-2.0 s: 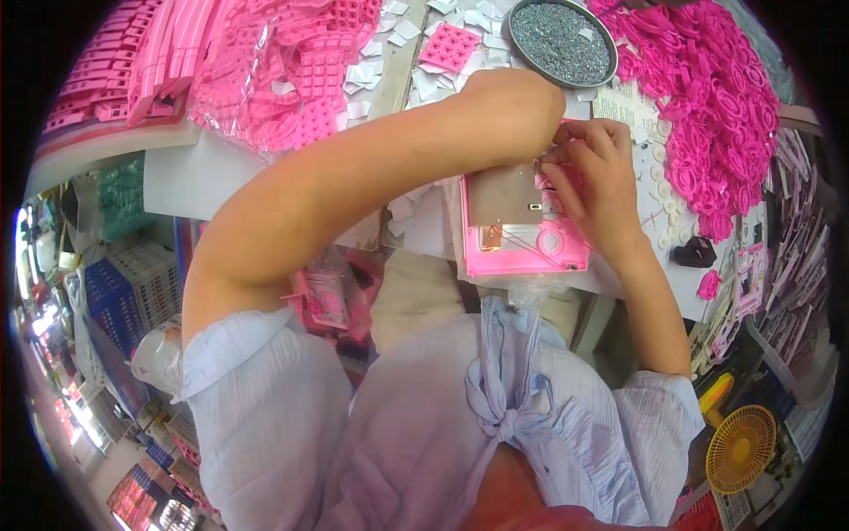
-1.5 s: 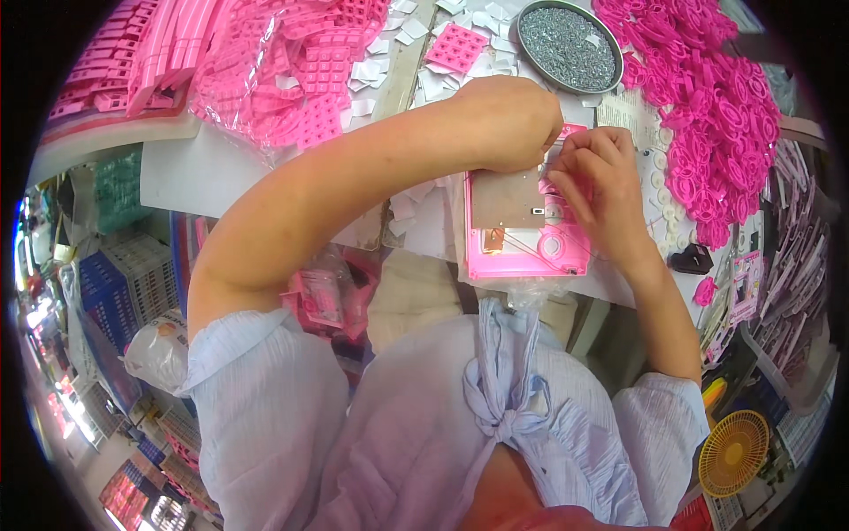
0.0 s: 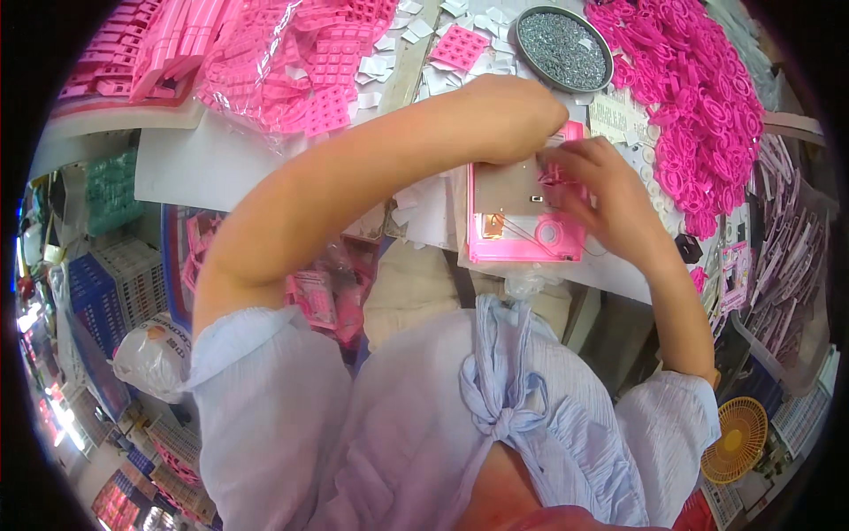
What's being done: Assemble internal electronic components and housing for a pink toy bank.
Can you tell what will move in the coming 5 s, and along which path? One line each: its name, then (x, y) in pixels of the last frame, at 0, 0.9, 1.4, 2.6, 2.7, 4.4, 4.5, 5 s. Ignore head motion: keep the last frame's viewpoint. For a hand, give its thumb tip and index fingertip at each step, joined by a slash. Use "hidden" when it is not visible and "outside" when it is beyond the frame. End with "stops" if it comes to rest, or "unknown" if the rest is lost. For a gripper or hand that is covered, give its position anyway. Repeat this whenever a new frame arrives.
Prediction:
black and grey feeder mechanism: hidden hidden outside (535, 154) (534, 154) (526, 154) (525, 153) (547, 132)
grey electric screwdriver: hidden hidden (809, 187) (809, 187) (809, 187) (809, 187) (809, 187) (759, 95)
left hand: (532, 132)/(529, 124) (518, 151)/(515, 139) (501, 158)/(505, 150) (495, 142)/(494, 134) (497, 140)/(495, 131) (511, 140)/(502, 134) (511, 139)/(502, 133) (553, 43)/(550, 40)
right hand: (564, 186)/(551, 160) (551, 162)/(548, 133) (588, 0)/outside (563, 191)/(561, 139) (563, 188)/(560, 138) (556, 181)/(541, 143) (556, 178)/(540, 138) unknown

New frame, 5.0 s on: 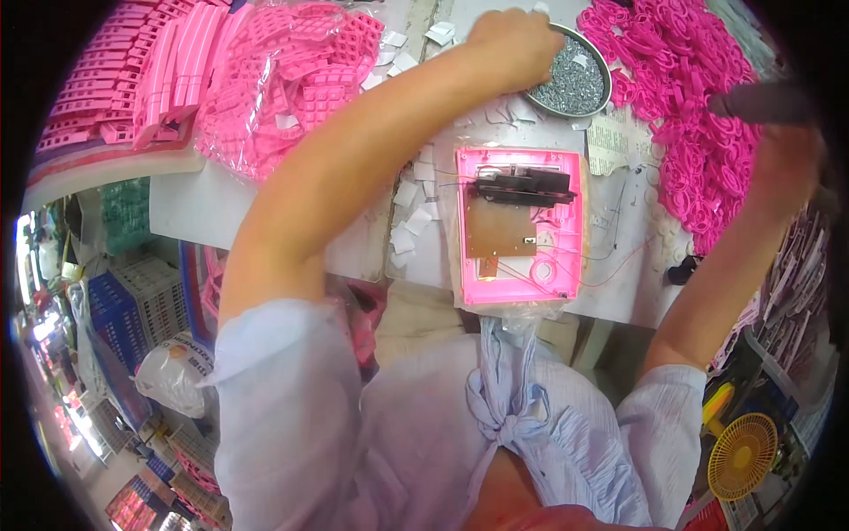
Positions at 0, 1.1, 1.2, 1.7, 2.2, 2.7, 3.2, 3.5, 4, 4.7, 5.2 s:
black and grey feeder mechanism: (521, 186) (521, 186) (521, 186) (517, 192) (511, 192) (509, 200) (524, 185) (527, 167) stops
grey electric screwdriver: (767, 102) (740, 269) (737, 272) (708, 209) (690, 196) (674, 207) (733, 38) stops
left hand: (547, 64)/(545, 60) (535, 233)/(539, 225) (534, 237)/(534, 225) (509, 213)/(502, 179) (514, 215)/(502, 179) (507, 217)/(504, 185) (500, 218)/(481, 155) (496, 224)/(470, 155) (494, 213)/(494, 163) (481, 215)/(491, 166) (565, 83)/(555, 79)

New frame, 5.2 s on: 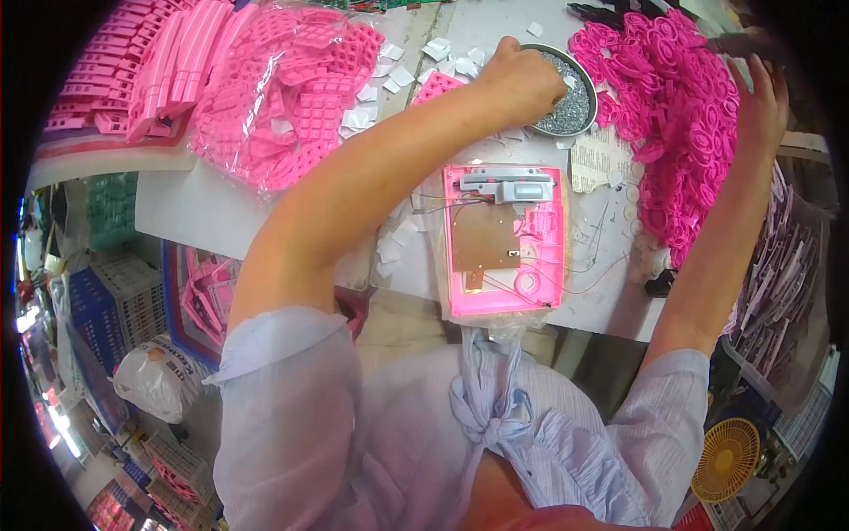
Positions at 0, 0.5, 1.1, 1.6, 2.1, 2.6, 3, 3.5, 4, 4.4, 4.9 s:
pink toy bank panel with circuit board: (504, 240) (504, 240) (504, 240) (504, 240) (504, 240) (505, 250) (312, 331) hidden hidden hidden hidden
black and grey feeder mechanism: (507, 185) (507, 185) (507, 185) (518, 183) (517, 183) (516, 186) (298, 296) hidden hidden hidden hidden
grey electric screwdriver: (746, 45) (667, 19) (732, 306) (738, 268) (715, 176) (659, 112) (709, 67) stops
round magenta dial knob: hidden hidden hidden hidden hidden hidden (627, 125) (509, 270) (523, 251) stops
left hand: (552, 100)/(542, 97) (536, 79)/(525, 78) (525, 251)/(542, 239) (512, 210)/(519, 182) (509, 204)/(517, 181) (507, 204)/(516, 177) (286, 322)/(292, 290) (480, 296)/(514, 253) (503, 314)/(517, 273) (478, 312)/(497, 272) (167, 55)/(162, 62)

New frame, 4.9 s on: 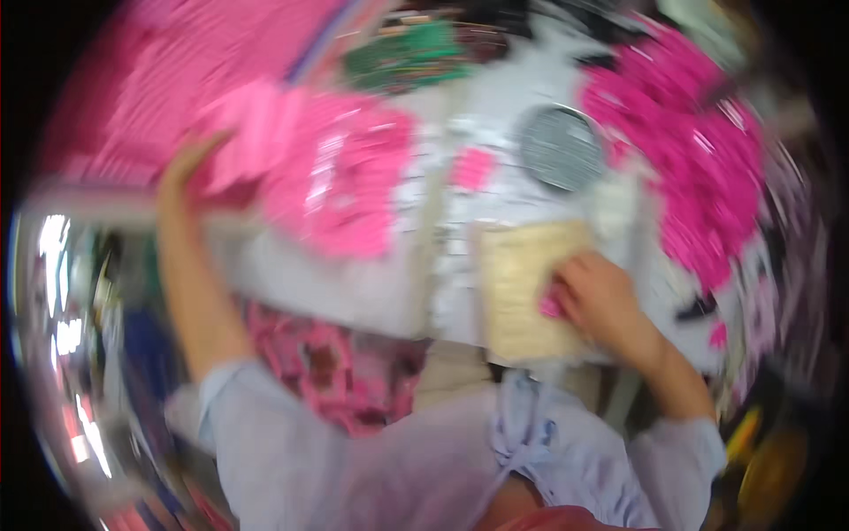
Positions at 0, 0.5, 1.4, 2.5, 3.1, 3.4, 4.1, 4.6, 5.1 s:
pink toy bank panel with keypad holes: (236, 133) (297, 221) (525, 275) (515, 300) (499, 298) (486, 280) (512, 254) (543, 304) (531, 293)
Hello Kitty printed face card: hidden (753, 295) (494, 298) (495, 314) (487, 311) (484, 291) (505, 262) hidden hidden
left hand: (218, 139)/(214, 145) (312, 215)/(298, 160) (435, 296)/(455, 258) (502, 330)/(425, 251) (444, 272)/(414, 235) (414, 241)/(421, 234) (440, 271)/(447, 278) (468, 306)/(491, 292) (517, 337)/(535, 317)
right hand: (555, 292)/(555, 280) (744, 316)/(755, 293) (547, 306)/(571, 232) (526, 351)/(532, 250) (530, 339)/(523, 249) (545, 349)/(535, 276) (555, 319)/(551, 269) (588, 309)/(571, 275) (569, 305)/(561, 271)

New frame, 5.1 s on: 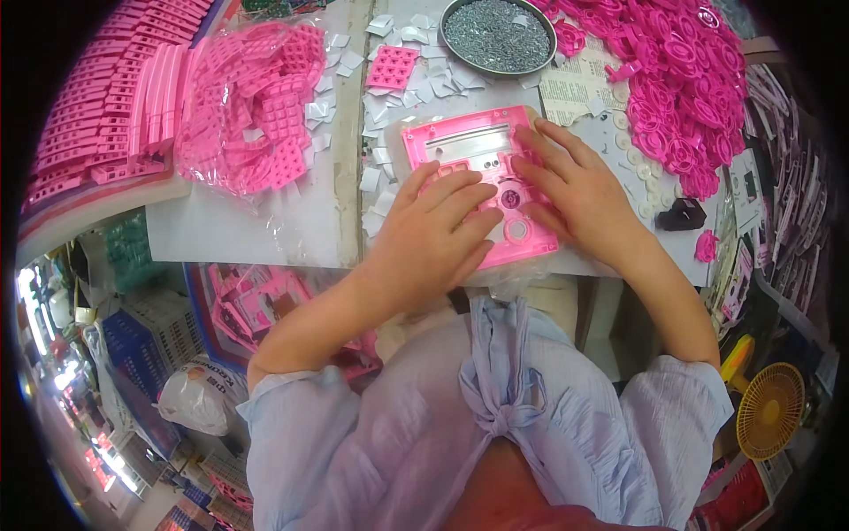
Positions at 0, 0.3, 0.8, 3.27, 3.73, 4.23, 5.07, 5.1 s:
grey electric screwdriver: hidden hidden hidden (698, 107) (686, 210) (667, 195) (680, 132) (692, 125)
small white plastic disc: hidden (636, 154) (604, 179) (513, 200) stops
left hand: (474, 242)/(492, 217) (466, 248)/(490, 217) (503, 228)/(507, 214) (526, 137)/(532, 121) (500, 220)/(507, 208) (504, 234)/(512, 211) (475, 177)/(472, 157) (451, 140)/(444, 119)
right hand: (535, 204)/(520, 163) (634, 173)/(637, 152) (617, 184)/(607, 173) (747, 99)/(704, 16) (661, 276)/(655, 194) (615, 189)/(609, 148) (643, 157)/(625, 109) (670, 147)/(648, 91)

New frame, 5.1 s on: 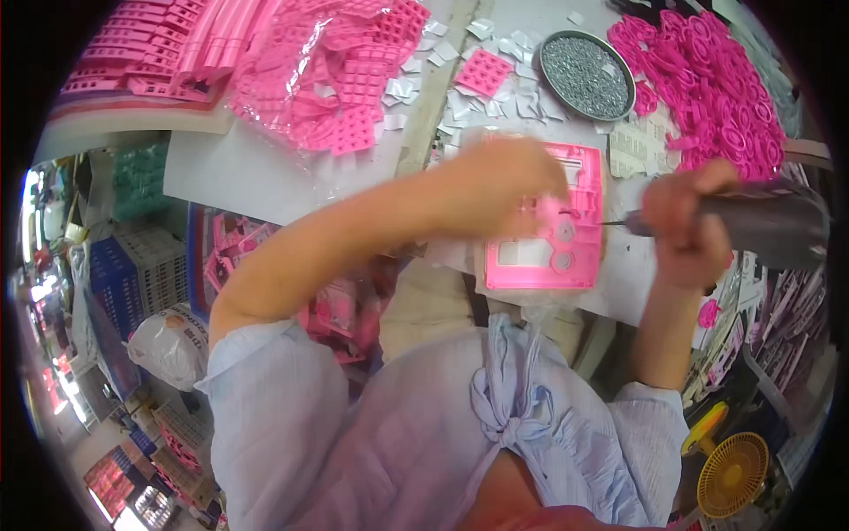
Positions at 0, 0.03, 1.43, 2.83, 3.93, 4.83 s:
pink square button keypad: (484, 73) (484, 73) (522, 209) stops
brown and green circuit board with wires: hidden hidden hidden outside (453, 157) (455, 189)
left hand: (542, 202)/(542, 182) (532, 161)/(527, 138) (415, 218)/(438, 216) outside (452, 159)/(465, 128) (436, 191)/(454, 155)
right hand: (702, 233)/(697, 189) (724, 231)/(720, 181) (528, 204)/(526, 176) (584, 108)/(549, 110) (585, 137)/(552, 142) (561, 180)/(560, 167)

